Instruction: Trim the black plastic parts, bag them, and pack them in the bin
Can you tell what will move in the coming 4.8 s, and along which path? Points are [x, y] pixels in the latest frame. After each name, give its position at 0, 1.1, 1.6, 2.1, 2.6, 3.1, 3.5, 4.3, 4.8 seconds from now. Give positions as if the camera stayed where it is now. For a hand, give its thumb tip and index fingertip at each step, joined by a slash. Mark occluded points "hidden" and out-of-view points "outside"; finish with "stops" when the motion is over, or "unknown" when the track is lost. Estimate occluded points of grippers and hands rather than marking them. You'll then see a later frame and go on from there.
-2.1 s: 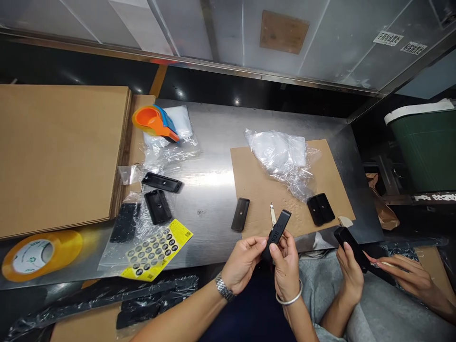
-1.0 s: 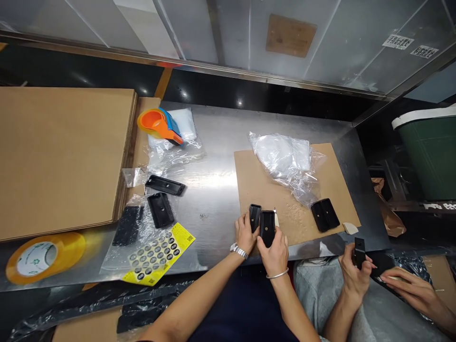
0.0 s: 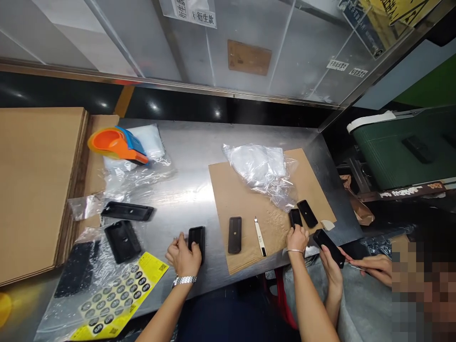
black plastic tray part: [295, 219] [248, 259] [253, 263] [256, 265] [255, 271] [253, 270] [255, 279] [254, 282] [253, 265]
left hand: [195, 242]/[186, 232] [239, 238]/[267, 247] [245, 242]/[270, 249] [249, 242]/[273, 251] [252, 244]/[271, 260] [250, 244]/[269, 259] [251, 247]/[275, 265] [251, 250]/[269, 262] [252, 256]/[257, 239]
right hand: [294, 226]/[291, 227] [265, 276]/[261, 267] [269, 277]/[265, 270] [270, 276]/[267, 263] [263, 303]/[257, 304] [266, 307]/[258, 308] [283, 292]/[275, 298] [278, 278]/[278, 264] [253, 269]/[263, 246]

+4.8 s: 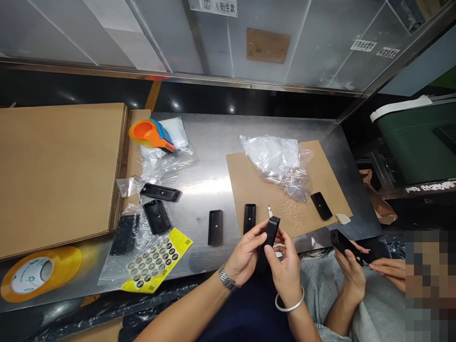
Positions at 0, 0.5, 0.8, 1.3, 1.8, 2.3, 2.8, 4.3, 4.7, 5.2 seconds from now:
black plastic tray part: [269, 241] [266, 239] [264, 241] [262, 252] [263, 255] [257, 265] [244, 281] [251, 254] [235, 218] [249, 221]
left hand: [268, 234]/[272, 220] [262, 229]/[266, 215] [261, 229]/[263, 213] [264, 236]/[267, 228] [264, 245]/[268, 223] [260, 259]/[275, 233] [256, 260]/[276, 249] [254, 235]/[257, 222] [234, 212]/[228, 205] [246, 216]/[243, 206]
right hand: [269, 247]/[278, 228] [264, 246]/[278, 224] [273, 241]/[276, 228] [279, 235]/[275, 246] [275, 239]/[275, 242] [266, 248]/[265, 229] [267, 246]/[258, 240] [276, 227]/[271, 226] [254, 224]/[257, 222] [308, 212]/[314, 206]

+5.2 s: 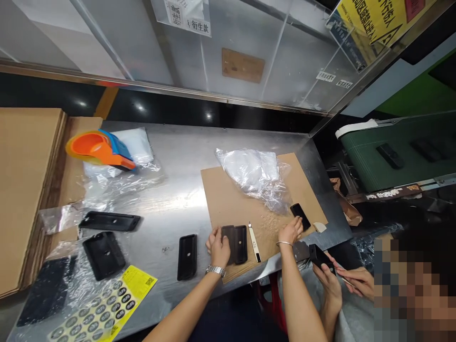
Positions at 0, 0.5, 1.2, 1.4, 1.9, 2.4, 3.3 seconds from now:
black plastic tray part: [300, 217] [271, 228] [233, 262] [232, 262] [236, 267] [238, 275] [242, 334]
left hand: [224, 237]/[221, 226] [242, 240]/[244, 229] [232, 236]/[251, 245] [231, 236]/[253, 246] [232, 238]/[252, 245] [234, 239]/[256, 252] [245, 258]/[267, 280]
right hand: [288, 226]/[293, 219] [271, 239]/[272, 235] [263, 269]/[260, 259] [254, 273]/[251, 266] [251, 282]/[251, 273] [253, 289]/[252, 280] [269, 271]/[264, 254]

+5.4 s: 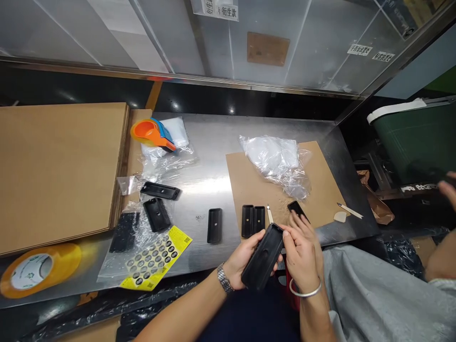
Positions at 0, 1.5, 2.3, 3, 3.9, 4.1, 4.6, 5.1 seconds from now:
black plastic tray part: [263, 257] hidden [247, 188] stops
black plastic tray part: [297, 212] [299, 215] [271, 225] [267, 243] [271, 250] stops

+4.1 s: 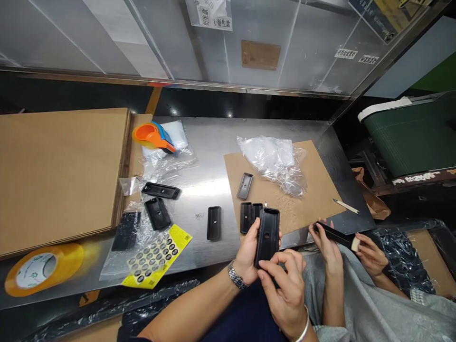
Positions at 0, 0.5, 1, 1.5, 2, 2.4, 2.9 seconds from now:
black plastic tray part: [267, 238] [264, 239] [264, 239] [269, 258] [269, 274] [262, 280] [250, 276]
left hand: [259, 218]/[279, 230] [256, 220]/[276, 234] [257, 219]/[276, 230] [264, 230]/[286, 253] [267, 239]/[292, 270] [261, 244]/[285, 280] [251, 249]/[268, 262]
right hand: [267, 271]/[261, 265] [271, 276]/[268, 281] [279, 262]/[278, 264] [298, 252]/[294, 254] [297, 252]/[292, 240] [290, 255]/[283, 245] [269, 252]/[264, 233]

